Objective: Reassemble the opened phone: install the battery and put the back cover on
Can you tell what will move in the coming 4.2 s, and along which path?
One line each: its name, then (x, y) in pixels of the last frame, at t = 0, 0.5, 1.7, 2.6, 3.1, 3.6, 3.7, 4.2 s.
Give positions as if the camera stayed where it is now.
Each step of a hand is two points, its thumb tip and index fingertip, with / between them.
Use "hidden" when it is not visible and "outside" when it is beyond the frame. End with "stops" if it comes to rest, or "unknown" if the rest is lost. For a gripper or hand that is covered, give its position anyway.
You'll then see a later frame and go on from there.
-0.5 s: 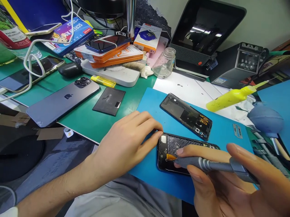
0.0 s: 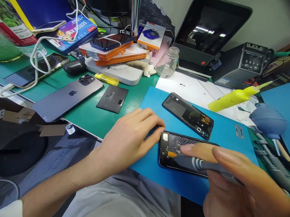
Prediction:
gray precision screwdriver: (204, 165) (205, 162) (204, 168) (207, 167) (280, 192) (272, 185) (270, 183) (267, 180)
left hand: (161, 127)/(162, 130) (163, 152)/(165, 150) (145, 159)/(159, 151) (168, 120)/(163, 126) (182, 147)/(169, 150) (178, 156)/(187, 159) (176, 156)/(186, 158) (175, 156)/(187, 156)
right hand: (189, 157)/(211, 153) (199, 158)/(214, 148) (206, 160)/(224, 151) (196, 161)/(223, 156) unknown

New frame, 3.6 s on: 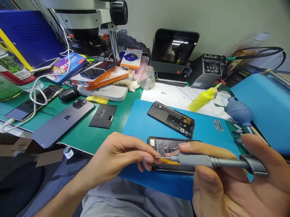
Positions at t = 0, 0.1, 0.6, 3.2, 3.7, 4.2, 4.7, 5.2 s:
gray precision screwdriver: (211, 162) (211, 161) (208, 159) hidden hidden (168, 170) (167, 172) (173, 172)
left hand: (156, 156)/(162, 156) (155, 156)/(162, 156) (154, 156)/(163, 154) (154, 142)/(159, 136) (154, 142)/(158, 135) (137, 150)/(150, 142) (138, 171)/(151, 165) (143, 172)/(151, 168)
right hand: (190, 158)/(255, 133) (190, 157)/(247, 130) (187, 156)/(238, 136) unknown

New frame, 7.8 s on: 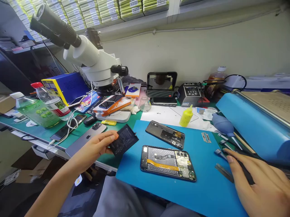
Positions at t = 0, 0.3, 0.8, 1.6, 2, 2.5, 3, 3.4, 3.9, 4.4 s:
black phone battery: (123, 140) (146, 151) (163, 155) (162, 161) (161, 161) (161, 163) (161, 164) (162, 163) stops
left hand: (118, 133)/(121, 139) (144, 142)/(146, 136) (163, 145)/(166, 143) (152, 174)/(155, 145) (152, 174)/(156, 149) (151, 170)/(156, 151) (148, 170)/(155, 152) (151, 168)/(156, 151) stops
right hand: (228, 161)/(224, 148) (230, 160)/(226, 152) (174, 171)/(174, 138) (172, 172)/(170, 148) (169, 173)/(167, 149) (171, 177)/(168, 152) (171, 176)/(170, 154) (171, 175)/(172, 153) (172, 174)/(171, 157) (173, 174)/(160, 163)

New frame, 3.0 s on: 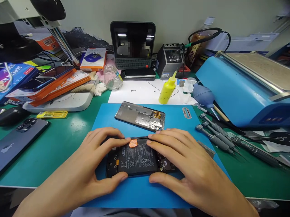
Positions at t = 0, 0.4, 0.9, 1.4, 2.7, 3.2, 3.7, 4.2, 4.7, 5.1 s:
black phone battery: (137, 157) (137, 156) (138, 156) (136, 155) (126, 150) (131, 150) (133, 152) (136, 153) (135, 153) (133, 153)
left hand: (121, 167)/(128, 143) (123, 165)/(129, 142) (124, 167)/(132, 141) (125, 168)/(132, 142) (125, 174)/(117, 125) (126, 168)/(122, 129) (123, 166)/(122, 135) (121, 173)/(123, 146) (123, 169)/(121, 151) (123, 168)/(120, 155)
right hand: (150, 173)/(148, 144) (150, 171)/(150, 143) (151, 170)/(148, 148) (151, 170)/(133, 161) unknown

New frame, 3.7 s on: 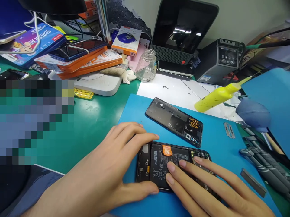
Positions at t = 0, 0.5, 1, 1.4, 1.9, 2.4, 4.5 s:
black phone battery: (170, 166) (171, 167) (171, 167) (170, 168) (171, 169) (178, 168) hidden
left hand: (151, 176)/(159, 142) (152, 187)/(160, 156) (156, 183)/(155, 160) (156, 182)/(154, 165) (154, 183)/(162, 146) (148, 172)/(167, 156) unknown

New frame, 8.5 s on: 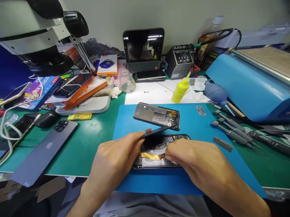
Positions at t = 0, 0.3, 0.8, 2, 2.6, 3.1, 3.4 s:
black phone battery: (154, 132) (157, 132) (154, 131) (161, 150) stops
orange flex cable: (153, 157) (150, 156) (142, 162) (132, 155) (130, 155) (131, 157) (145, 161)
left hand: (141, 139)/(143, 135) (141, 141)/(144, 136) (139, 140)/(145, 132) (132, 154)/(141, 155) (132, 155)/(137, 153) (131, 157)/(137, 153) (145, 162)/(148, 160)
right hand: (170, 157)/(163, 158) (167, 150)/(161, 157) (169, 158)/(162, 149) (188, 163)/(167, 156) (186, 168)/(164, 159) (182, 172)/(159, 158) (181, 168)/(162, 162)

